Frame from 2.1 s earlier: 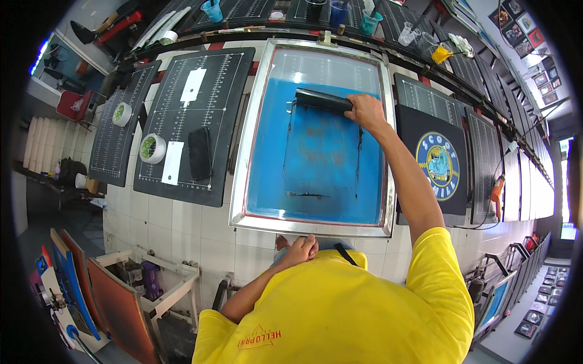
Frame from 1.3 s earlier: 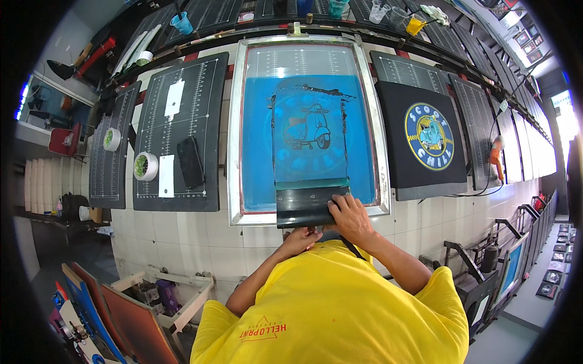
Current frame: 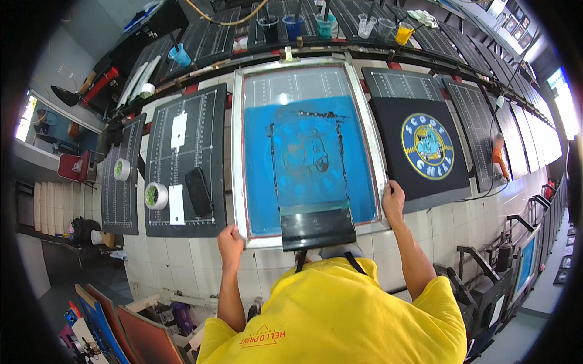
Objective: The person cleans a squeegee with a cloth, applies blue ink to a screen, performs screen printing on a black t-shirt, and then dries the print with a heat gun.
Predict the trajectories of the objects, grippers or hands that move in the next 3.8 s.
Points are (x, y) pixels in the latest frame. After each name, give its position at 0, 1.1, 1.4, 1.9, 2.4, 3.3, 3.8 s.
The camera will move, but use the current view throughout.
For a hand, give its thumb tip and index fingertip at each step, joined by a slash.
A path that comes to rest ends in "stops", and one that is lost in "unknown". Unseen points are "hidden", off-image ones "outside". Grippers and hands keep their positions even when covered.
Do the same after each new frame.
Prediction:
black squeegee: (317, 228) (320, 214) (318, 207) (316, 208) (306, 129) (313, 197) (315, 226)
left hand: (235, 226)/(236, 226) (285, 219)/(290, 210) (287, 216)/(292, 204) (288, 215)/(292, 204) (276, 138)/(284, 128) (282, 203)/(286, 193) (288, 236)/(293, 225)
right hand: (388, 185)/(386, 183) (349, 215)/(349, 207) (348, 209)/(345, 204) (347, 210)/(343, 201) (336, 131)/(334, 129) (345, 196)/(343, 193) (345, 231)/(342, 219)

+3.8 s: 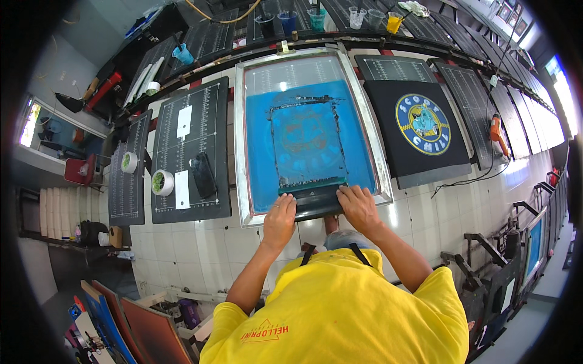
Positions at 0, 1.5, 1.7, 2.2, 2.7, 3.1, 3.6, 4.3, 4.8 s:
black squeegee: (315, 201) (311, 209) (312, 209) (322, 214) (424, 194) (445, 173) (443, 170) (447, 167) (447, 167)
blue printing screen with metal frame: (307, 133) (305, 128) (305, 128) (313, 129) (398, 118) (418, 111) (413, 108) (424, 111) (422, 102)
left hand: (289, 214)/(293, 201) (231, 193)/(231, 205) (232, 191)/(234, 203) (232, 195)/(236, 200) (341, 178)/(339, 178) (381, 157)/(377, 157) (383, 152)/(377, 152) (379, 161)/(374, 159) (369, 188)/(367, 185)
right hand: (345, 205)/(341, 193) (380, 165)/(378, 162) (380, 164)/(378, 161) (391, 167)/(390, 163) (462, 155)/(461, 151) (474, 147)/(472, 144) (470, 145)/(468, 142) (491, 142)/(493, 135) (493, 143)/(496, 135)

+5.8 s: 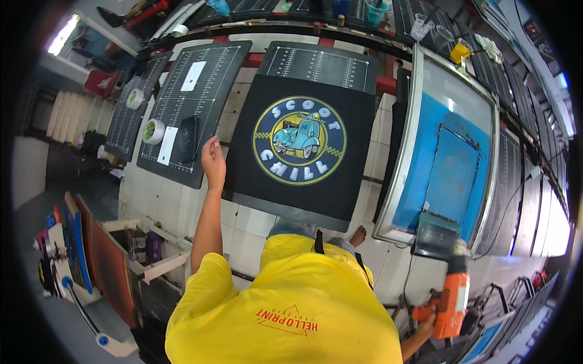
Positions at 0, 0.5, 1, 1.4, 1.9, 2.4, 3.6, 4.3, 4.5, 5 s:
orange heat gun: (453, 296) (340, 237) (336, 202) (333, 191) (336, 186) (336, 182) (338, 176) (330, 176) stops
left hand: (216, 144)/(216, 139) (226, 115)/(229, 110) (228, 88)/(225, 82) (231, 91)/(227, 83) (233, 91)/(229, 84) (234, 92)/(230, 85) (236, 93)/(234, 88) stops
right hand: (432, 300)/(439, 294) (335, 261)/(337, 254) (325, 227)/(332, 219) (325, 214)/(334, 207) (325, 212)/(335, 204) (322, 209)/(335, 204) (324, 202)/(337, 199) (320, 201)/(333, 198) (328, 198)/(340, 195) (327, 196)/(338, 192)

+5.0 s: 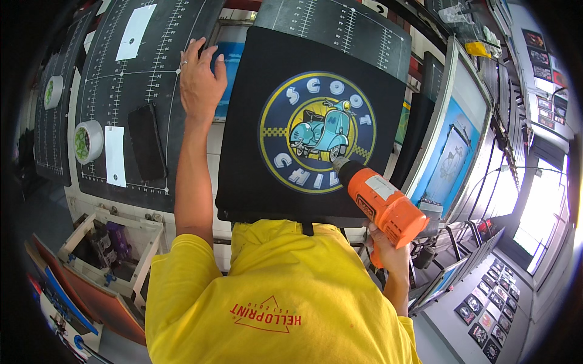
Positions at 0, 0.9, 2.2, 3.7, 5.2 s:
orange heat gun: (383, 203) (391, 180) (387, 146) (355, 171) (382, 158)
right hand: (373, 222)/(378, 211) (372, 205)/(377, 196) (369, 171)/(374, 165) (345, 197)/(352, 183) (368, 185)/(373, 176)

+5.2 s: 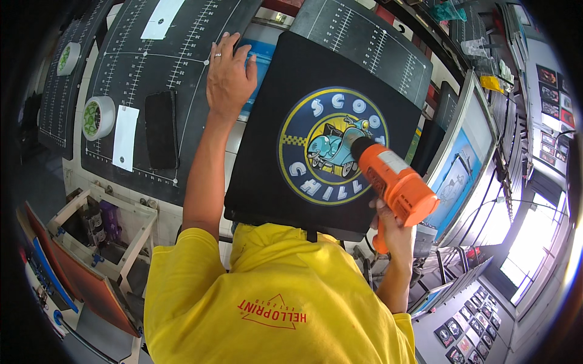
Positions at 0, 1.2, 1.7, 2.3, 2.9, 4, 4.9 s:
orange heat gun: (393, 179) (415, 167) (417, 178) (371, 192) (365, 208) (388, 171) (393, 185)
right hand: (377, 204)/(381, 196) (395, 187)/(396, 181) (399, 194)/(400, 189) (365, 213)/(372, 199) (353, 235)/(360, 222) (367, 196)/(370, 189) (369, 212)/(374, 202)

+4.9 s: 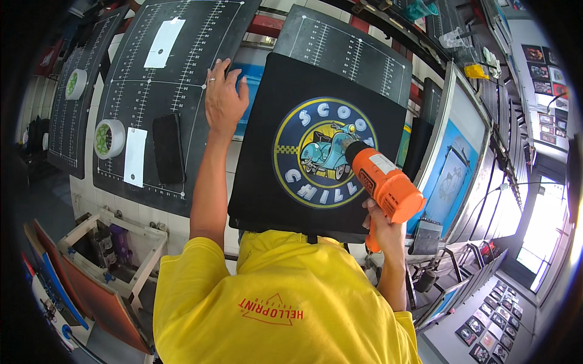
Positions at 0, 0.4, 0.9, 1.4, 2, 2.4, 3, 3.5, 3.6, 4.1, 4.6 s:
orange heat gun: (383, 181) (375, 208) (383, 215) (388, 213) (364, 213) (386, 185) (386, 154) (362, 186) (378, 178) (378, 205) (387, 213)
right hand: (364, 210)/(368, 200) (365, 228)/(370, 217) (372, 233)/(375, 226) (373, 233)/(377, 225) (356, 232)/(363, 218) (375, 204)/(378, 198) (367, 179)/(371, 171) (358, 209)/(365, 192) (364, 205)/(370, 190) (367, 225)/(375, 211) (373, 231)/(377, 223)

